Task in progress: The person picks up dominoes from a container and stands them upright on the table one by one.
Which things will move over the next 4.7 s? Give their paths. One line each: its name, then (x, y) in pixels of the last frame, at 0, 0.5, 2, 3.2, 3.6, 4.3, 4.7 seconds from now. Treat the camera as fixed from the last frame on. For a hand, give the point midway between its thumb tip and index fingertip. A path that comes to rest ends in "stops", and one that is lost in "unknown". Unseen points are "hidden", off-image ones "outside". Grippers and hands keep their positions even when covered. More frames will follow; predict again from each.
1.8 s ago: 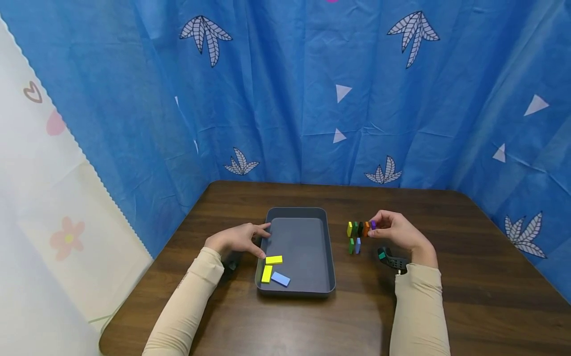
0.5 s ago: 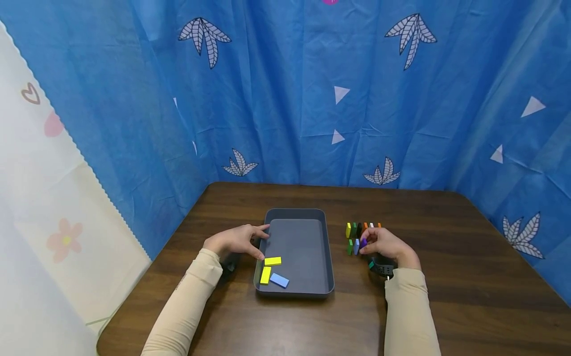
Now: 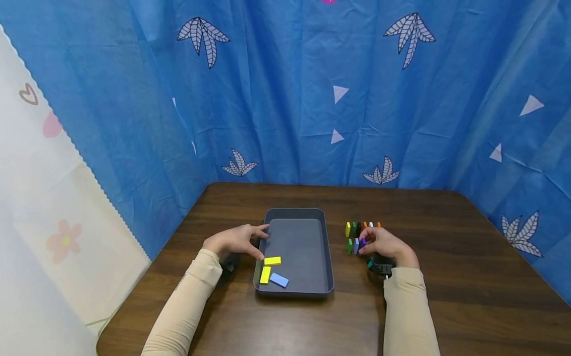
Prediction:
right hand: (361, 250) (362, 250) (296, 224) (272, 261) (272, 263) stops

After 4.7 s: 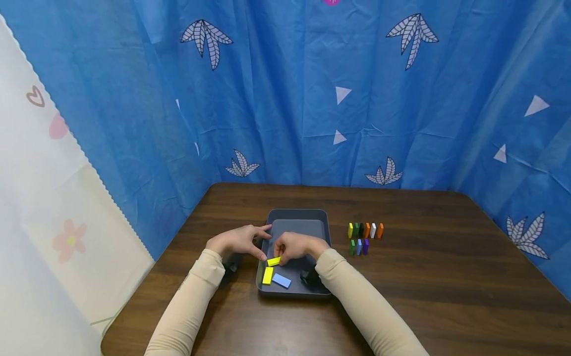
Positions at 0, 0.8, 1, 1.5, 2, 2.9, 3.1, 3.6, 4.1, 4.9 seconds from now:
yellow domino: (274, 261) (280, 241) (284, 237) (302, 224) (318, 218) (355, 215) (363, 216) (374, 222) (378, 224) (375, 234)
right hand: (277, 266) (282, 245) (287, 241) (304, 227) (321, 222) (359, 215) (367, 215) (378, 219) (380, 220) (377, 232)

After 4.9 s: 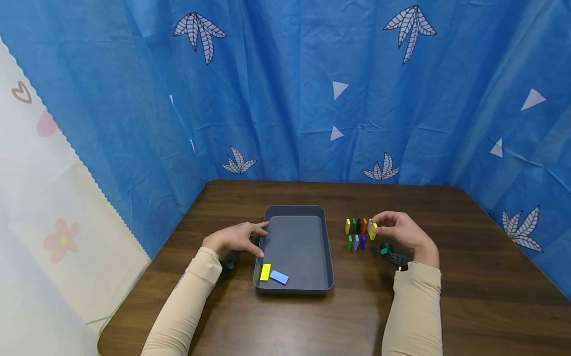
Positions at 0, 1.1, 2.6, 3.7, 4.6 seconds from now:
right hand: (374, 228) (370, 239) (366, 221) (292, 233) (276, 260)

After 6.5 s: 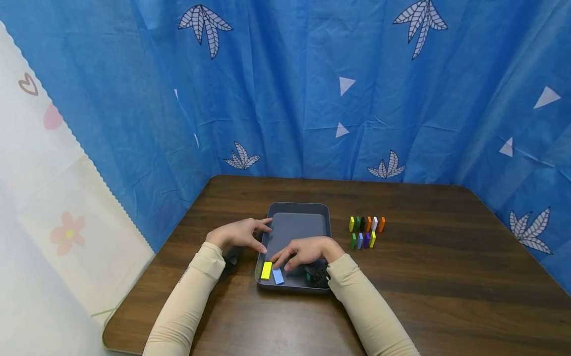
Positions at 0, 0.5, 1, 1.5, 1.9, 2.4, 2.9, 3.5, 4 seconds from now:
light blue domino: (278, 276) (282, 270) (285, 264) (285, 265) (285, 265) (290, 258) (303, 239) (339, 220) (372, 219)
right hand: (277, 272) (283, 266) (285, 264) (289, 266) (290, 265) (294, 258) (304, 237) (341, 218) (376, 214)

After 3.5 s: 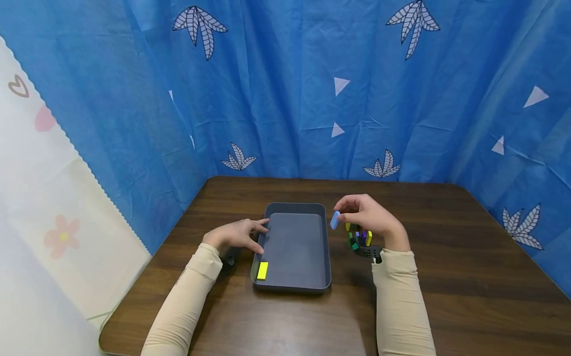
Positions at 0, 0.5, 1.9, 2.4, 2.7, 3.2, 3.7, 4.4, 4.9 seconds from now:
light blue domino: (335, 220) (368, 218) (376, 236) stops
right hand: (337, 217) (371, 213) (378, 234) (377, 236) (377, 236) (371, 215) (287, 238) (265, 268) (262, 270)

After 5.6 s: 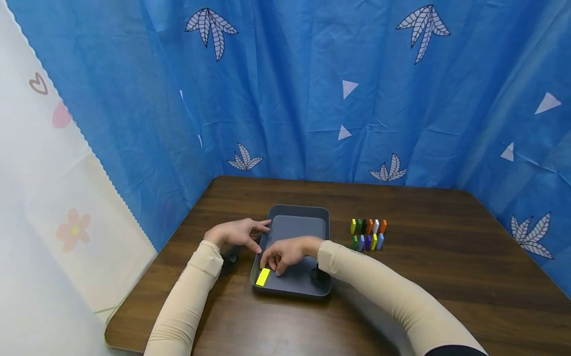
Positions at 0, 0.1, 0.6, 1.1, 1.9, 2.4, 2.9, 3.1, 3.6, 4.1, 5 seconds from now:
yellow domino: (263, 277) (264, 278) (266, 280) (269, 280) (278, 257) (298, 236) (341, 219) (365, 216) (388, 228) (390, 235) (387, 242)
right hand: (267, 275) (267, 277) (270, 280) (273, 279) (279, 257) (300, 234) (346, 217) (370, 214) (393, 225) (393, 234) (391, 242)

